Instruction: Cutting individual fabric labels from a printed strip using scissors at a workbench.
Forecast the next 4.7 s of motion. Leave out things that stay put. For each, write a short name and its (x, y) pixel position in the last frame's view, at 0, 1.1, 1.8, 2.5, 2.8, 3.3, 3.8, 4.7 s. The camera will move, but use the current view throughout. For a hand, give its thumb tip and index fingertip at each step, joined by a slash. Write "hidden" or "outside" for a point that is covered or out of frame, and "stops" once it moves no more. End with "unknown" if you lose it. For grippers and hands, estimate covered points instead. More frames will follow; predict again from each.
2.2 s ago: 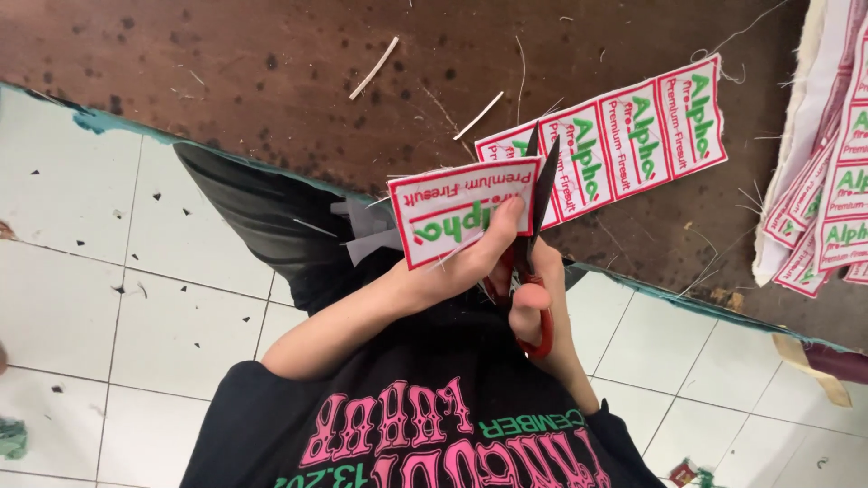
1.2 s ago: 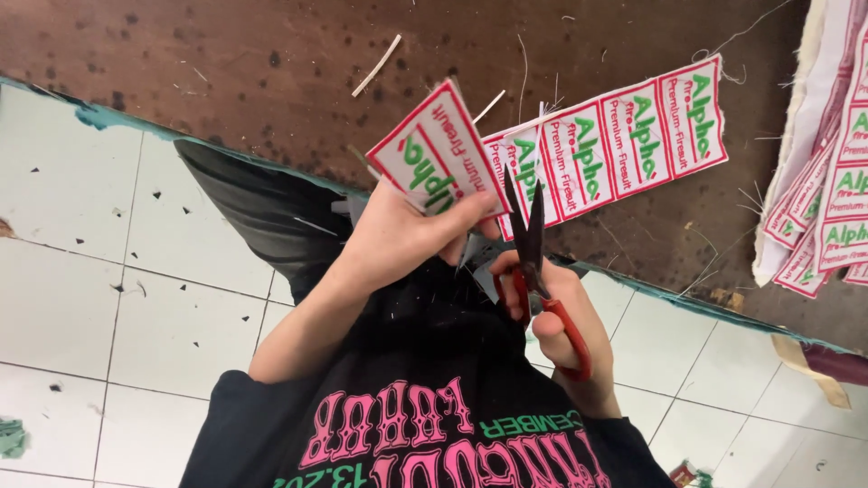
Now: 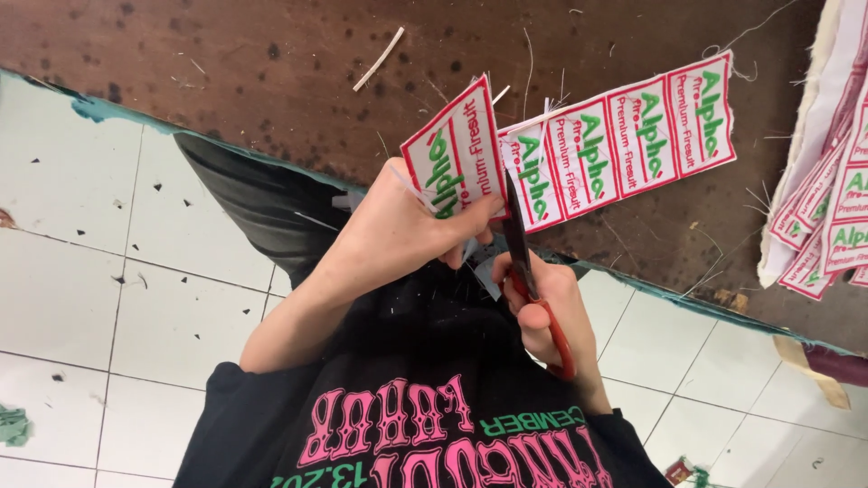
red-handled scissors: (523, 271) (518, 271) (514, 268) (520, 261) (519, 263) (520, 264) (524, 265) (547, 259)
single Alpha fabric label: (454, 156) (457, 165) (457, 178) (467, 182) (471, 195) (469, 196) (483, 216) (491, 222)
left hand: (500, 201)/(495, 202) (499, 209)/(496, 201) (500, 224)/(499, 208) (496, 201)/(512, 195) (500, 210)/(515, 197) (491, 196)/(496, 177) (503, 189)/(501, 189) (511, 195)/(513, 190)
right hand: (536, 315)/(499, 288) (536, 330)/(486, 283) (522, 320)/(487, 286) (521, 322)/(485, 271) (525, 329)/(486, 284) (521, 316)/(485, 276) (529, 314)/(497, 284) (510, 257)/(494, 246)

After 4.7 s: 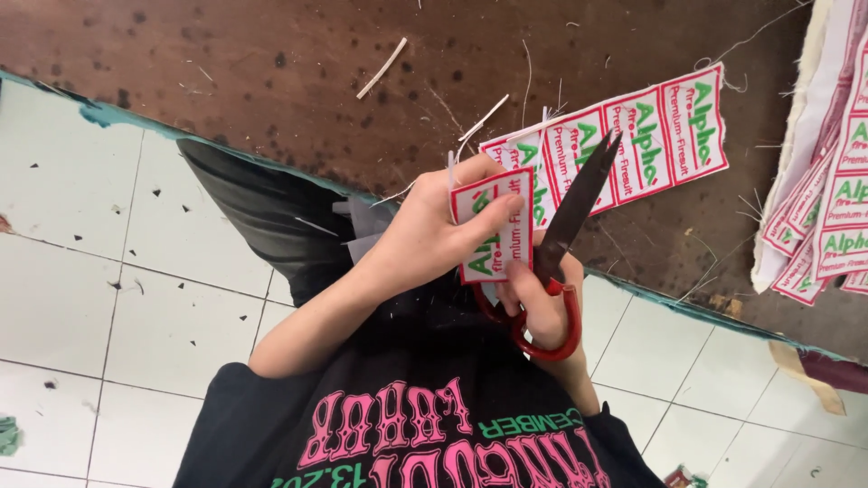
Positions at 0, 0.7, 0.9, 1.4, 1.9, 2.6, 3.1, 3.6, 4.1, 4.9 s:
red-handled scissors: (548, 263) (579, 255) (576, 270) (592, 323) (575, 299) (567, 285) (570, 276) (562, 268) (551, 266) (547, 265)
single Alpha fabric label: (494, 226) (534, 216) (547, 75) hidden hidden hidden hidden hidden hidden hidden
strip of Alpha fabric labels: (608, 153) (608, 153) (608, 153) (608, 153) (612, 149) (618, 142) (617, 123) (614, 122) (606, 120) (604, 144)
left hand: (514, 199)/(515, 195) (513, 195)/(488, 207) (514, 61)/(489, 85) (554, 138)/(558, 106) (521, 170)/(535, 145) (586, 175)/(568, 180) (563, 185)/(550, 195) (555, 181)/(548, 198) (543, 182)/(536, 200) (549, 202)/(535, 216)
right hand: (512, 261)/(495, 250) (545, 254)/(538, 253) (549, 272)/(530, 279) (633, 350)/(549, 334) (589, 305)/(541, 321) (566, 314)/(528, 288) (604, 307)/(518, 285) (593, 294)/(512, 281) (577, 298)/(507, 286) (580, 313)/(497, 267)

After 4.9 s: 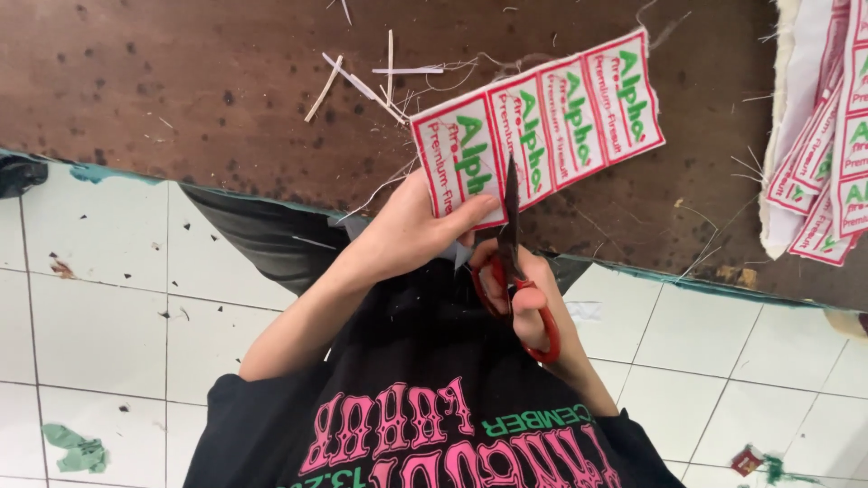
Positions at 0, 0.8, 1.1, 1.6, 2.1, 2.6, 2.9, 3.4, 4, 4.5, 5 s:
strip of Alpha fabric labels: (542, 131) (537, 140) (533, 140) (537, 139) (541, 150) (539, 151) (539, 155) (537, 164) (545, 162) (535, 163) (557, 138)
left hand: (497, 198)/(486, 214) (495, 205)/(491, 216) (492, 204)/(488, 215) (498, 210)/(489, 226) (498, 224)/(496, 227) (491, 187)/(489, 178) (488, 190)/(487, 179) (486, 196)/(484, 183) (488, 190)/(489, 186) (486, 202)/(475, 197) (481, 178)/(474, 168)
right hand: (538, 308)/(471, 266) (542, 329)/(464, 254) (538, 324)/(467, 264) (536, 314)/(473, 277) (540, 311)/(476, 283) (524, 324)/(472, 274) (533, 310)/(474, 280) (532, 313)/(468, 277) (530, 313)/(474, 280) (525, 316)/(480, 293) (513, 319)/(472, 283)

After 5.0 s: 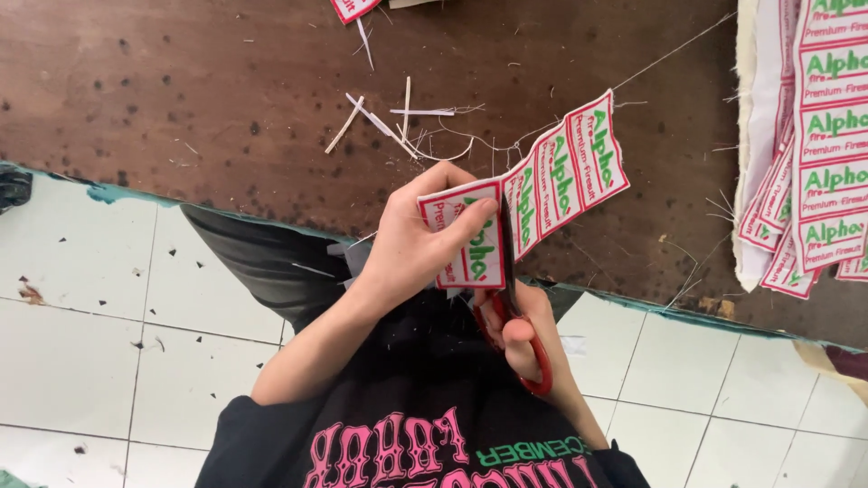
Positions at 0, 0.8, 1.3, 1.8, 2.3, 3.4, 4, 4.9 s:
red-handled scissors: (509, 296) (505, 286) (515, 299) (504, 291) (500, 287) (506, 285) (507, 284) (537, 282)
strip of Alpha fabric labels: (564, 176) (566, 175) (564, 176) (561, 174) (558, 170) (557, 175) (559, 182) (538, 190)
single Alpha fabric label: (464, 236) (464, 240) (456, 247) (461, 247) (458, 248) (462, 257) (465, 261) (449, 272)
left hand: (491, 210)/(484, 201) (486, 206)/(474, 208) (484, 213)/(456, 228) (475, 205)/(462, 217) (477, 208)/(463, 219) (486, 218)/(472, 224) (490, 222)/(479, 227) (486, 250)/(472, 243)
right hand: (520, 341)/(475, 309) (515, 327)/(488, 325) (538, 336)/(485, 314) (515, 330)/(482, 319) (505, 315)/(476, 307) (535, 329)/(486, 327) (543, 329)/(480, 323) (533, 307)/(490, 295)

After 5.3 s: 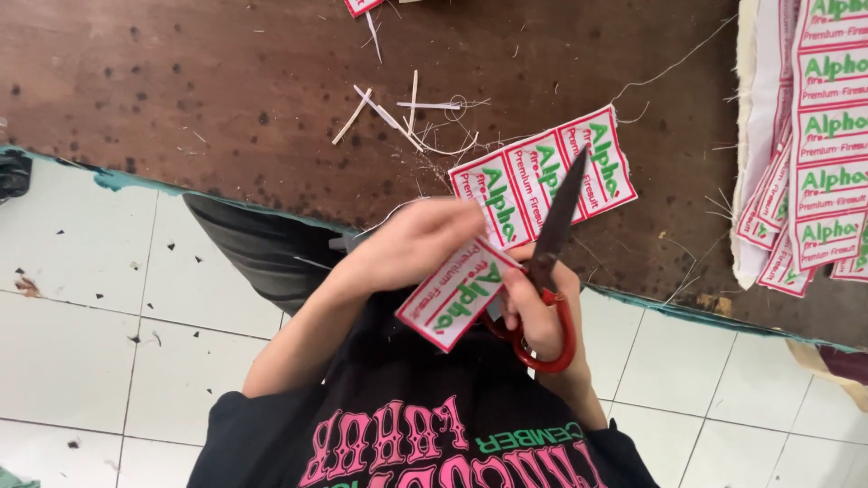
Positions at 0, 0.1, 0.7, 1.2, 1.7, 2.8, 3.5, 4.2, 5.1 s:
red-handled scissors: (541, 268) (557, 265) (539, 273) (519, 295) (517, 293) (508, 281) stops
single Alpha fabric label: (457, 291) (469, 277) (450, 238) (438, 219) (437, 221) (426, 222) (433, 233) (447, 250) (442, 254)
left hand: (475, 216)/(478, 238) (454, 190)/(473, 217) (501, 235)/(506, 214) (506, 229)/(493, 215) (508, 231)/(494, 210) (509, 232)/(495, 198) (512, 242)/(497, 223) (507, 253)/(490, 249) (501, 259)/(477, 275)
right hand: (509, 268)/(495, 263) (526, 261)/(512, 256) (533, 294)/(490, 265) (519, 348)/(481, 287) (516, 342)/(481, 286) (521, 332)/(478, 296) (518, 331)/(484, 310) (526, 333)/(474, 305) (519, 322)/(463, 287)

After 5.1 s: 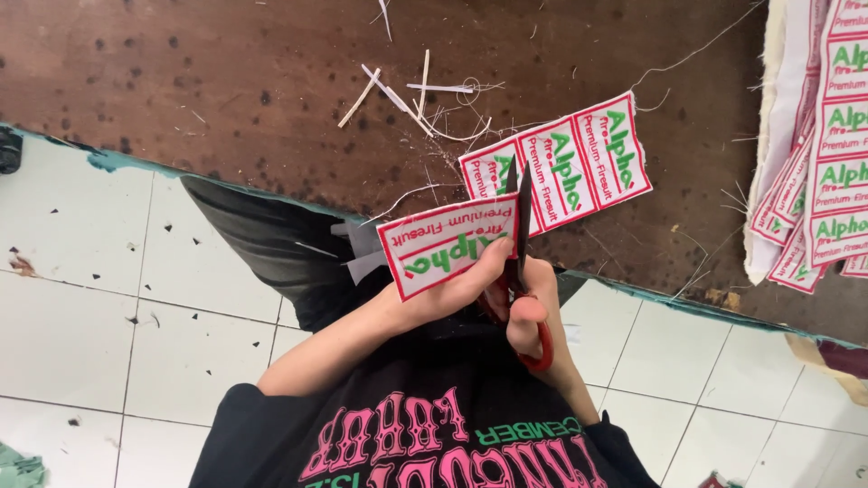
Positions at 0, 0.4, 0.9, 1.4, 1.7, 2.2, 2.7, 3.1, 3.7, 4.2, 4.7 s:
red-handled scissors: (517, 271) (518, 273) (527, 263) (585, 312) (592, 378) (597, 402) (598, 403) (596, 404) (592, 402) (592, 401) (588, 397)
single Alpha fabric label: (449, 245) (455, 252) (424, 222) (429, 263) (416, 311) (412, 380) (436, 409) (438, 411) (434, 408) (418, 399) (404, 390)
left hand: (510, 251)/(485, 267) (503, 267)/(502, 260) (518, 258)/(513, 304) (515, 270)/(515, 314) (498, 299)/(469, 318) (518, 353)/(505, 355) (514, 358)/(493, 370) (512, 359)/(497, 370) (513, 355)/(500, 368) (492, 372)/(496, 358) (489, 353)/(496, 351)
right hand: (531, 320)/(470, 279) (549, 331)/(492, 314) (582, 290)/(474, 259) (642, 387)/(515, 309) (615, 457)/(530, 342) (597, 465)/(526, 363) (594, 464)/(525, 368) (594, 463)/(529, 370) (588, 460)/(526, 368) (585, 468)/(522, 367) (574, 471)/(543, 358)

